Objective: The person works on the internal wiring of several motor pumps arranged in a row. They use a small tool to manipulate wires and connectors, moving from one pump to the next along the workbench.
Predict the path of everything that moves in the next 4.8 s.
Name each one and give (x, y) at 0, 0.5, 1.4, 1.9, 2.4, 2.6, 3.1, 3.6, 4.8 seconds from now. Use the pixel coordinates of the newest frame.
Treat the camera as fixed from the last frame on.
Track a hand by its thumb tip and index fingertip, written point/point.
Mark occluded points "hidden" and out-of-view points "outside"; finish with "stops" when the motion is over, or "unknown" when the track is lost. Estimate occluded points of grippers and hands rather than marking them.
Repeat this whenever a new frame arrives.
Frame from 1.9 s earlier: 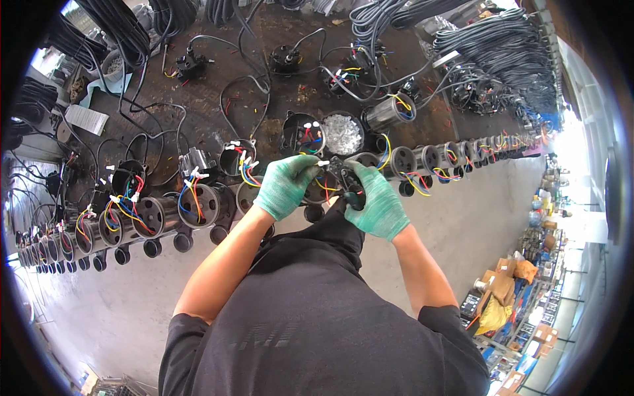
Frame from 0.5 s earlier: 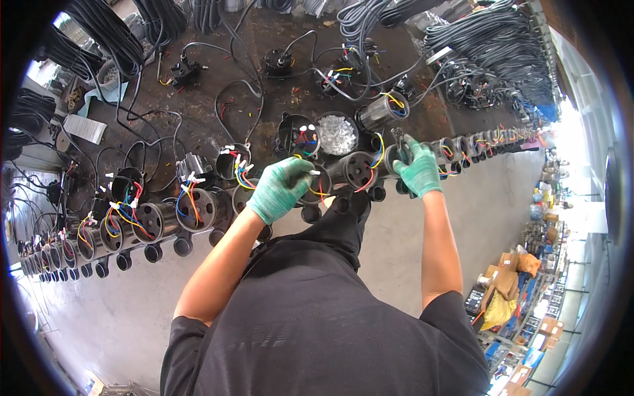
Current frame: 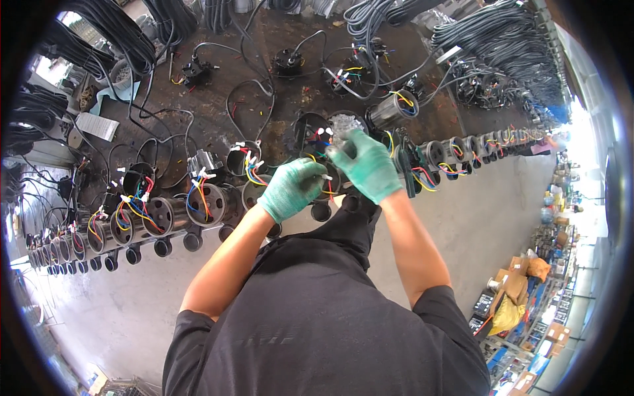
round black pump cover with wiring: (312, 134) (323, 138) (322, 135) (303, 126) (295, 128) (298, 129) (318, 131) (274, 122) (290, 128)
colored pump motor wires: (326, 187) (328, 180) (323, 179) (314, 161) (313, 154) (314, 158) (320, 163) (295, 148) (325, 171)
left hand: (317, 181)/(323, 171) (323, 176)/(314, 169) (315, 158)/(320, 152) (305, 149)/(309, 145) (301, 144)/(307, 138) (306, 147)/(311, 141) (315, 167)/(318, 155) (298, 141)/(299, 148) (313, 159)/(312, 153)
right hand: (334, 152)/(343, 142) (337, 169)/(338, 173) (358, 139)/(356, 142) (318, 178)/(319, 165) (325, 175)/(327, 168) (322, 174)/(322, 166) (310, 173)/(318, 172) (323, 155)/(332, 173) (321, 153)/(322, 148)

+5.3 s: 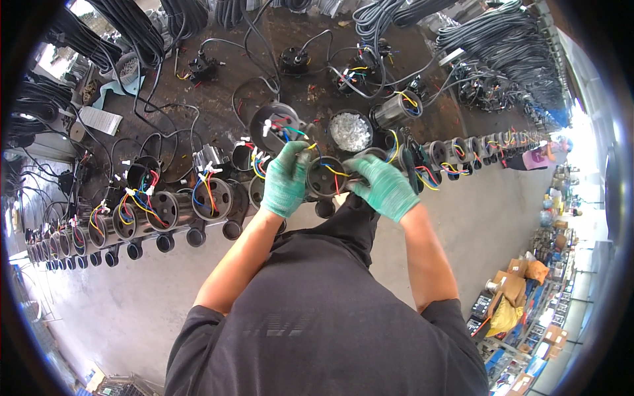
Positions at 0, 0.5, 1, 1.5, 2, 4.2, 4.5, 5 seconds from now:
round black pump cover with wiring: (274, 127) (324, 132) (324, 133) (311, 127) (304, 127) stops
left hand: (308, 152)/(309, 147) (325, 167)/(328, 159) (325, 166)/(328, 160) (326, 171)/(328, 160) (325, 172)/(327, 162) (319, 166)/(320, 156) stops
right hand: (356, 174)/(354, 164) (340, 174)/(340, 166) (342, 169)/(339, 160) (338, 169)/(339, 165) (344, 166)/(337, 168) (354, 137)/(353, 133) (352, 132)/(350, 131) (349, 149)/(347, 143)

